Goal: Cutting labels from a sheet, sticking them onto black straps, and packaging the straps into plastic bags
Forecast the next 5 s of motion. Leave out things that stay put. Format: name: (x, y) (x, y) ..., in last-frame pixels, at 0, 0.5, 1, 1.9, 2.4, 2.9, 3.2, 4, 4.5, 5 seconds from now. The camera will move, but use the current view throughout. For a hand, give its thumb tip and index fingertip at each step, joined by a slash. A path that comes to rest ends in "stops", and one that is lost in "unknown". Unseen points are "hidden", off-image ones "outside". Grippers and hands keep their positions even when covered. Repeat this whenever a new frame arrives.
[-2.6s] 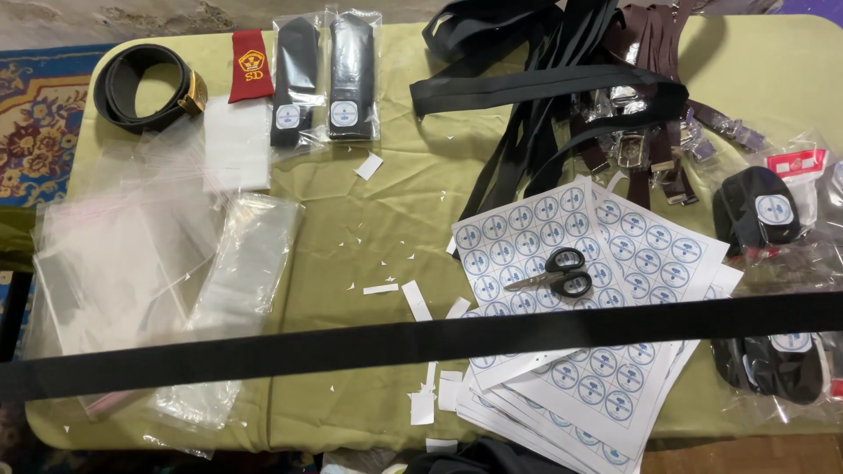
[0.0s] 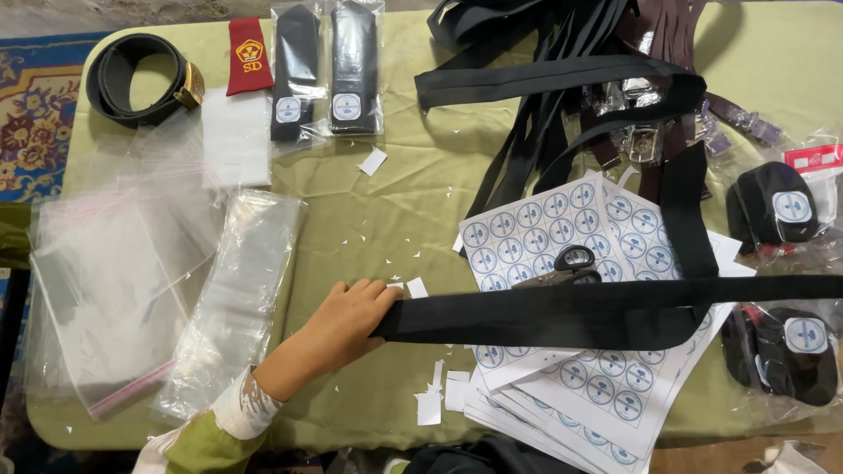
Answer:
black necktie strap: (566, 316) (568, 311) (533, 302) (402, 287) (433, 269) (433, 287) (424, 292) (444, 295) (492, 295) (511, 296)
left hand: (377, 342)/(397, 294) (414, 330)/(403, 288) (362, 292)/(361, 258) (195, 271)/(195, 251) (195, 266)/(190, 258) (215, 292)/(216, 283) (200, 284)/(201, 273) (276, 286)/(283, 288) (452, 334)/(453, 313) (418, 328)/(416, 308)

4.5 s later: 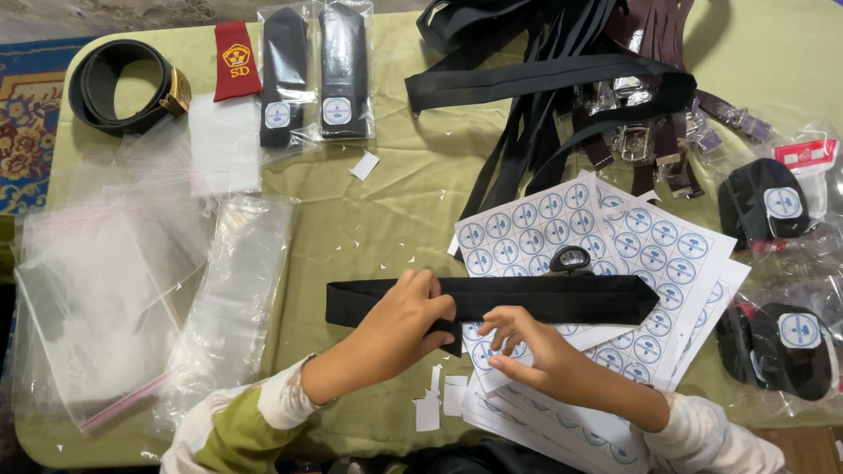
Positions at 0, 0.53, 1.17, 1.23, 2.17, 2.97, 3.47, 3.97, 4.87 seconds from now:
black necktie strap: (487, 298) (507, 298) (495, 296) (495, 296) (494, 298) (497, 296) (495, 298) (493, 296) (525, 311)
left hand: (447, 338)/(448, 317) (413, 332)/(411, 313) (359, 304)/(341, 293) (356, 305)/(343, 290) (441, 315)/(434, 269) (443, 312)/(439, 267) (440, 311)/(437, 266) (431, 307)/(426, 263) (470, 372)/(469, 368)
right hand: (491, 361)/(486, 323) (490, 321)/(499, 308) (482, 312)/(473, 307) stops

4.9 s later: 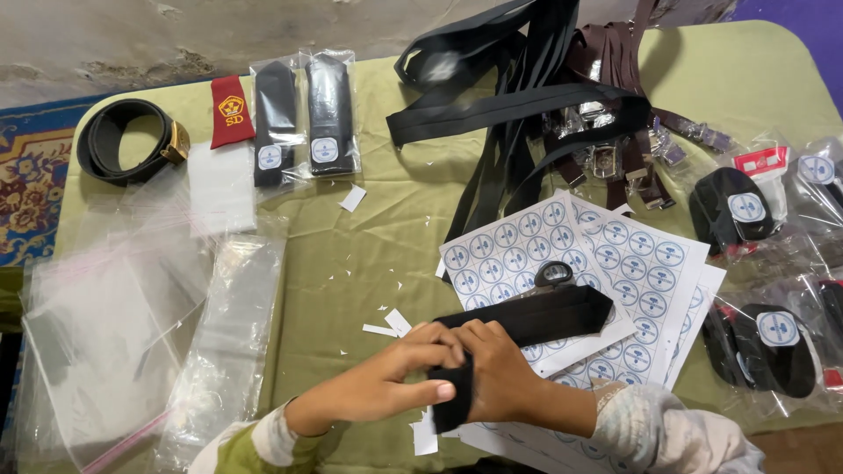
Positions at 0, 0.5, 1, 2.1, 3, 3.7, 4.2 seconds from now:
black necktie strap: (507, 327) (513, 344) (510, 340) (517, 343) (413, 287) (410, 275) (412, 275)
left hand: (453, 387)/(454, 384) (450, 373)/(464, 324) (462, 368)/(464, 316) (462, 346)/(449, 333) (364, 257)/(349, 217) (372, 220)/(367, 204) (378, 224)/(366, 207)
right hand: (436, 411)/(443, 348) (468, 361)/(466, 329) (560, 344)/(561, 304) (568, 340)/(580, 309) (472, 320)/(463, 301) (457, 310)/(449, 308) (451, 313)/(443, 309)

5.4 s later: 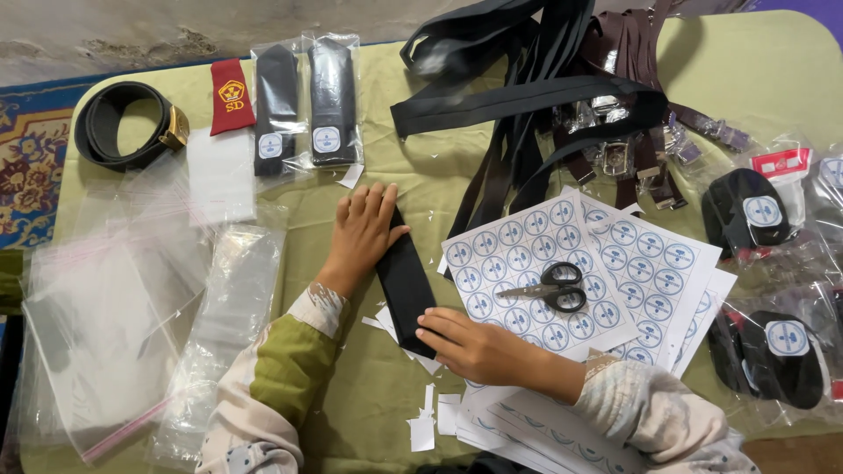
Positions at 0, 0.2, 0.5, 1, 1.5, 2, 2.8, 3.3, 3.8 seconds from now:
black necktie strap: (406, 279) (401, 268) (399, 261) (397, 255) (396, 254) (420, 246) (571, 284) (546, 289) (530, 298)
narrow clear plastic bag: hidden hidden hidden (237, 316) (287, 275) (148, 194) (337, 201) (370, 223) (356, 222)
left hand: (410, 229)/(389, 186) (413, 220)/(399, 177) (410, 210)/(394, 167) (307, 275)/(281, 240) (283, 293)/(266, 251) (198, 235)/(201, 270) (371, 216)/(371, 211) (412, 235)/(433, 225) (397, 233)/(402, 233)
right hand: (437, 351)/(421, 332) (436, 354)/(417, 340) (438, 357)/(422, 337) (453, 305)/(430, 298) (394, 300)/(378, 299) (402, 270)/(405, 292) (565, 268)/(572, 251) (487, 276)/(498, 258) (488, 298)/(496, 273)

